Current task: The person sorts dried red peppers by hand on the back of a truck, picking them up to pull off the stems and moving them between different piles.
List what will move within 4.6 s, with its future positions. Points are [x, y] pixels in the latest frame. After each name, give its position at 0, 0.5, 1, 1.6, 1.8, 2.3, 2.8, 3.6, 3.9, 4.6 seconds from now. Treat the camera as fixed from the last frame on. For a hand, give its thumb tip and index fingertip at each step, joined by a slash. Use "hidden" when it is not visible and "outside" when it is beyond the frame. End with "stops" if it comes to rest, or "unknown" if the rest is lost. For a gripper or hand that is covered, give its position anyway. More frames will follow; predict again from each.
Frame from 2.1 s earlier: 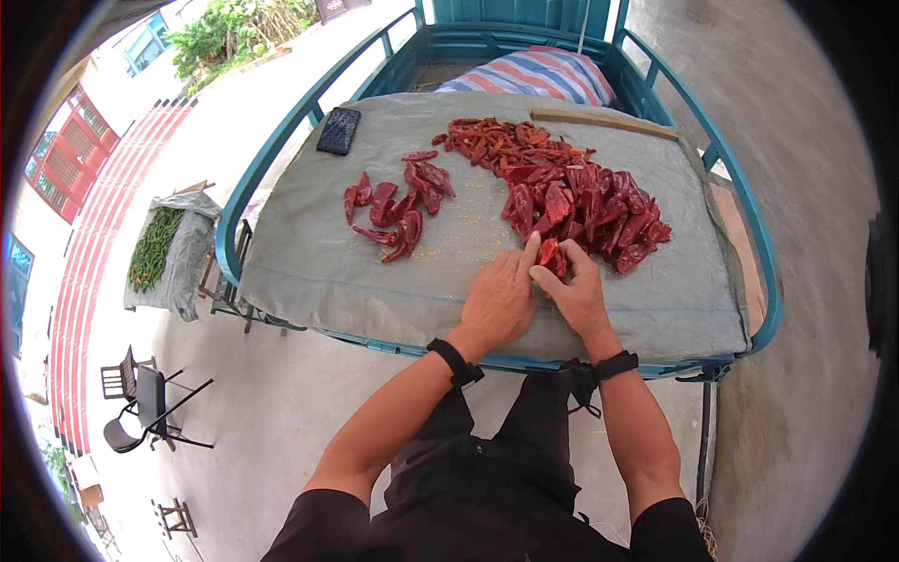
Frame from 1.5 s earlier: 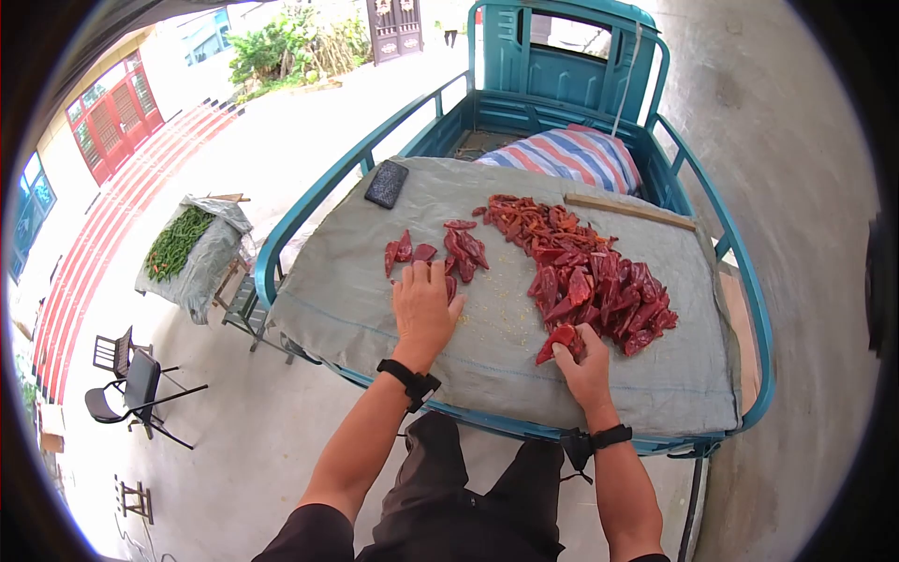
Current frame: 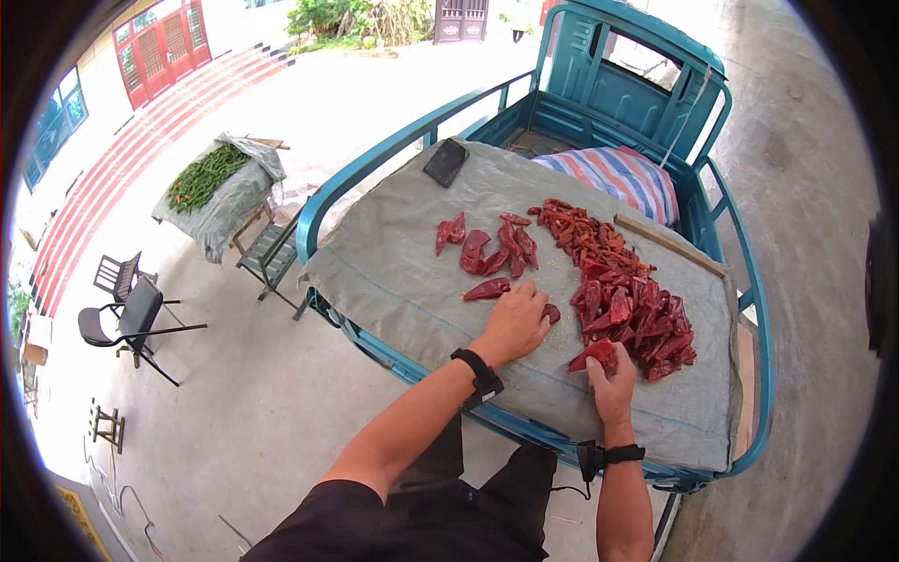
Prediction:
broad bright red dried pepper: [594, 355] [595, 354] [594, 352] [675, 306] [658, 306] hidden hidden hidden hidden hidden
plump dark red dried pepper: [548, 313] [554, 316] [545, 303] [548, 301] [548, 301] [549, 297] [577, 296] hidden hidden hidden
thin dark red dried pepper: hidden hidden hidden hidden hidden hidden hidden [540, 320] [558, 307] hidden
left hand: [545, 320]/[545, 298] [554, 323]/[549, 306] [545, 312]/[543, 302] [548, 307]/[542, 302] [548, 308]/[540, 302] [549, 301]/[545, 300] [547, 295]/[547, 297] [543, 302]/[546, 281] [548, 301]/[549, 284] [548, 318]/[550, 310]
right hand: [588, 360]/[594, 354] [589, 359]/[595, 352] [588, 356]/[594, 352] [677, 308]/[681, 313] [673, 297]/[678, 303] [624, 309]/[628, 308] [580, 298]/[585, 301] [554, 329]/[566, 319] [562, 319]/[571, 316] [567, 358]/[572, 356]

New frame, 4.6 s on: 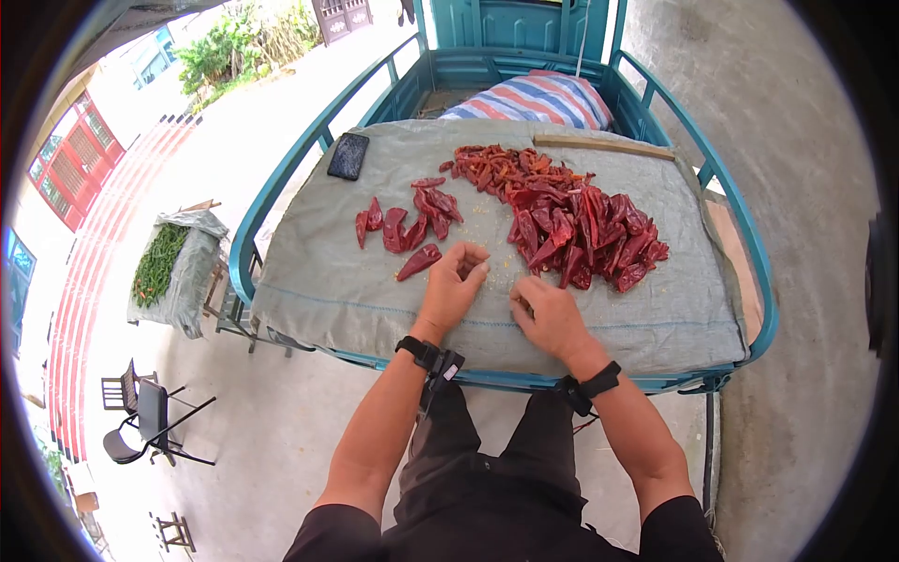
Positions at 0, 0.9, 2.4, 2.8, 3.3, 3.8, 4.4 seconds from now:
tapered red dried pepper: [419, 261] [445, 257] [529, 287] [525, 282] [659, 204] hidden hidden
left hand: [485, 267]/[484, 258] [446, 267]/[435, 254] [465, 277]/[462, 271] stops
right hand: [517, 301]/[522, 297] [517, 304]/[522, 295] [527, 291]/[533, 290] [524, 293]/[530, 285] [652, 216]/[657, 218] [615, 194]/[628, 202] [540, 307]/[545, 303]

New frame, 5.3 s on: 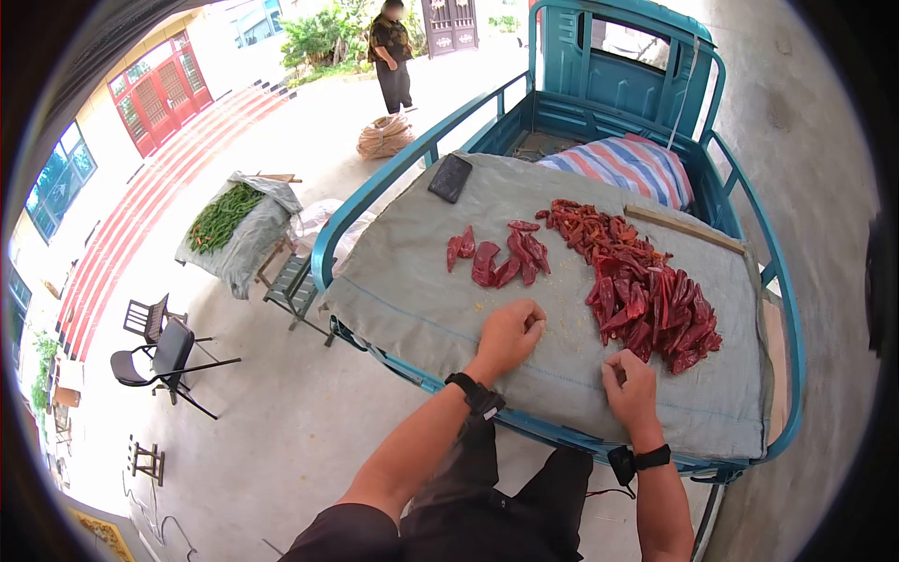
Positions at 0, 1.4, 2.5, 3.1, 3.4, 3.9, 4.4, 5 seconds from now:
long dark red dried pepper: [535, 250] hidden [545, 272] [561, 275] [564, 283] [604, 353] [596, 354] [609, 337]
left hand: [541, 322]/[539, 317] [546, 278]/[551, 264] [542, 273]/[547, 261] [555, 278]/[557, 265] [561, 289]/[561, 276] [594, 357]/[605, 346] [591, 338]/[597, 316] [572, 320]/[571, 304]
right hand: [607, 367]/[612, 369] [605, 369]/[611, 368] [605, 370]/[611, 368] [606, 370]/[613, 369] [606, 370]/[613, 368] [608, 366]/[617, 351] [608, 365]/[615, 360] [628, 354]/[634, 353]

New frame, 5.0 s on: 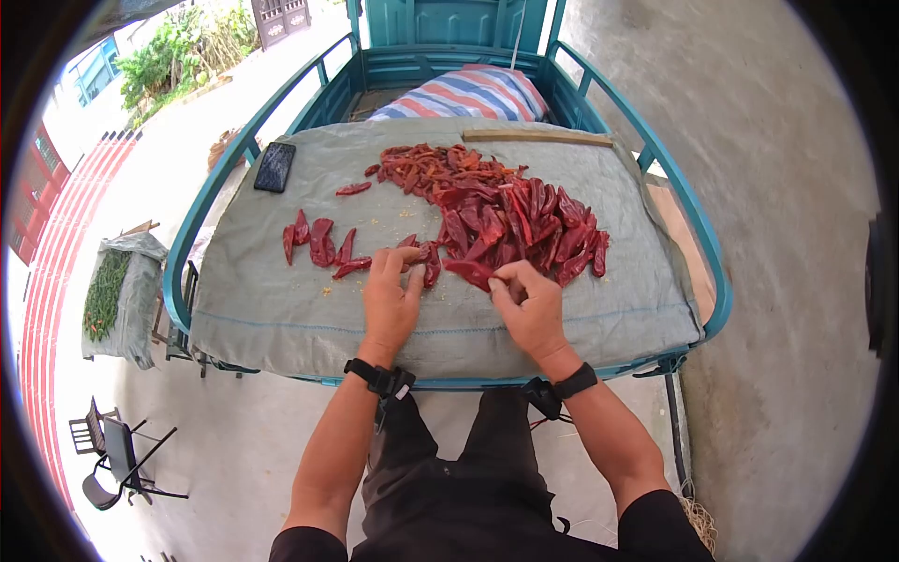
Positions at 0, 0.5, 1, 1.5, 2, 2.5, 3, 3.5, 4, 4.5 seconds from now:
long dark red dried pepper: [472, 273] [482, 184] [479, 193] stops
curved dark red dried pepper: [431, 264] [431, 264] [429, 267] [493, 198] hidden hidden hidden hidden hidden hidden
wrinkled red dried pepper: [409, 246] [409, 246] [409, 246] [409, 246] [409, 246] [392, 259] [401, 244] hidden hidden hidden
left hand: [422, 270]/[415, 254] [431, 282]/[422, 266] [427, 279]/[422, 264] [406, 278]/[399, 261] [386, 273]/[376, 255] [373, 280]/[367, 256] [372, 277]/[366, 256] [378, 275]/[375, 260] [385, 273]/[385, 263] [384, 263]/[384, 254]
right hand: [494, 286]/[501, 282] [494, 188]/[507, 187] [438, 257]/[449, 254] [489, 196]/[506, 194] [480, 222]/[498, 208] [410, 256]/[405, 250] [425, 252]/[419, 242] [550, 187]/[538, 182] [478, 262]/[469, 257] [438, 306]/[438, 300]

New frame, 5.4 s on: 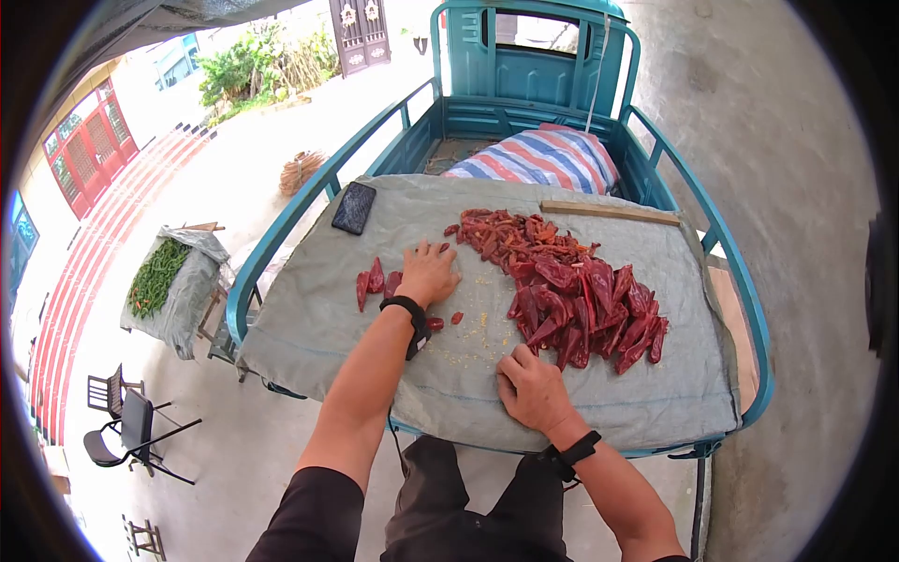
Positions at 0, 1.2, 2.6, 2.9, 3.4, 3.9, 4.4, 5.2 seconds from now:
wide dark red dried pepper: [393, 284] [393, 284] hidden hidden hidden [446, 329] [506, 350] [520, 350]
small slim red dried pepper: [441, 249] hidden [460, 344] stops
short red dried pepper: [377, 275] [377, 275] [425, 295] stops
small pointed red dried pepper: [362, 289] [362, 289] [410, 300] stops
left hand: [455, 277]/[452, 251] [459, 351]/[461, 335] [443, 352]/[428, 323] [449, 356]/[442, 330] [449, 353]/[444, 320] [466, 336]/[455, 312] [517, 362]/[512, 328] [497, 358]/[503, 329]
right hand: [503, 377]/[507, 373] [502, 379]/[503, 374] [504, 377]/[505, 374] [504, 378]/[506, 374] [506, 378]/[508, 374] [503, 378]/[507, 368] [504, 374]/[518, 349] [514, 369]/[523, 339]

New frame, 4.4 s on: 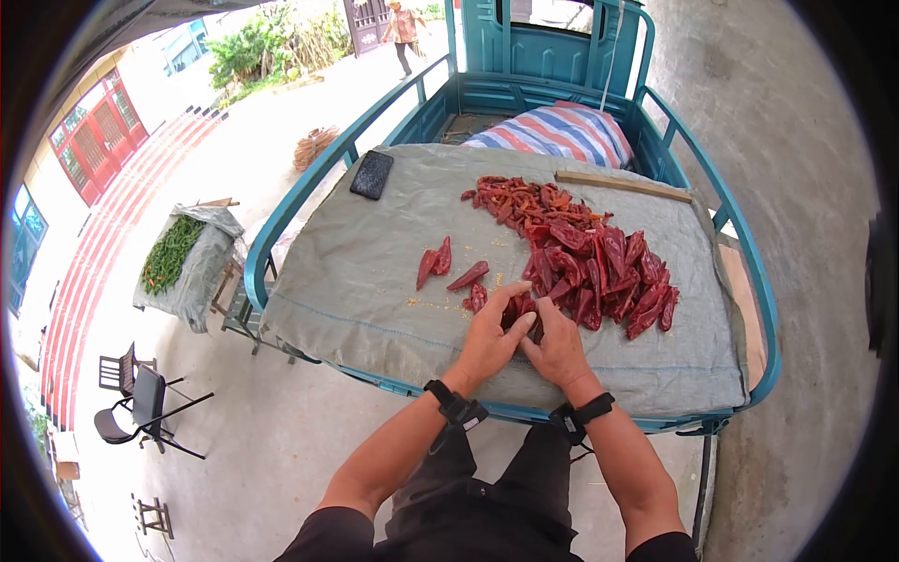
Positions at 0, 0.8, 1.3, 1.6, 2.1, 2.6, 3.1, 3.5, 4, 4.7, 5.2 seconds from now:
wide dark red dried pepper: [521, 308] [536, 308] [536, 310] [542, 311] [647, 286] hidden hidden hidden hidden hidden hidden
small slim red dried pepper: [478, 296] [478, 296] [478, 296] [478, 296] [478, 296] [478, 296] [478, 296] [478, 296] [478, 296] [482, 278] [485, 265]
narrow pointed dark red pepper: [469, 275] [469, 275] [469, 275] [469, 275] [469, 275] [469, 275] [469, 275] [469, 275] [469, 275] [486, 275] [493, 260]
short red dried pepper: [442, 256] [442, 256] [442, 256] [442, 256] [442, 256] [442, 256] [442, 256] [450, 256] [461, 257] [477, 252] [490, 249]
small pointed red dried pepper: [426, 267] [426, 267] [426, 267] [426, 267] [426, 267] [426, 267] [426, 267] [426, 267] hidden hidden [477, 255]
left hand: [532, 317]/[527, 285] [512, 314]/[518, 286] [514, 314]/[520, 294] [507, 308]/[510, 291] [512, 308]/[506, 293] [519, 309]/[523, 295] [525, 310]/[513, 298] [486, 246]/[475, 236] [467, 270]/[465, 256] [480, 296]/[484, 265] [478, 256]/[481, 252]
right hand: [519, 331]/[533, 307] [528, 327]/[538, 296] [527, 329]/[536, 304] [530, 325]/[543, 309] [627, 298]/[635, 286] [659, 258]/[670, 251] [558, 330]/[560, 319] [541, 339]/[543, 333] stops

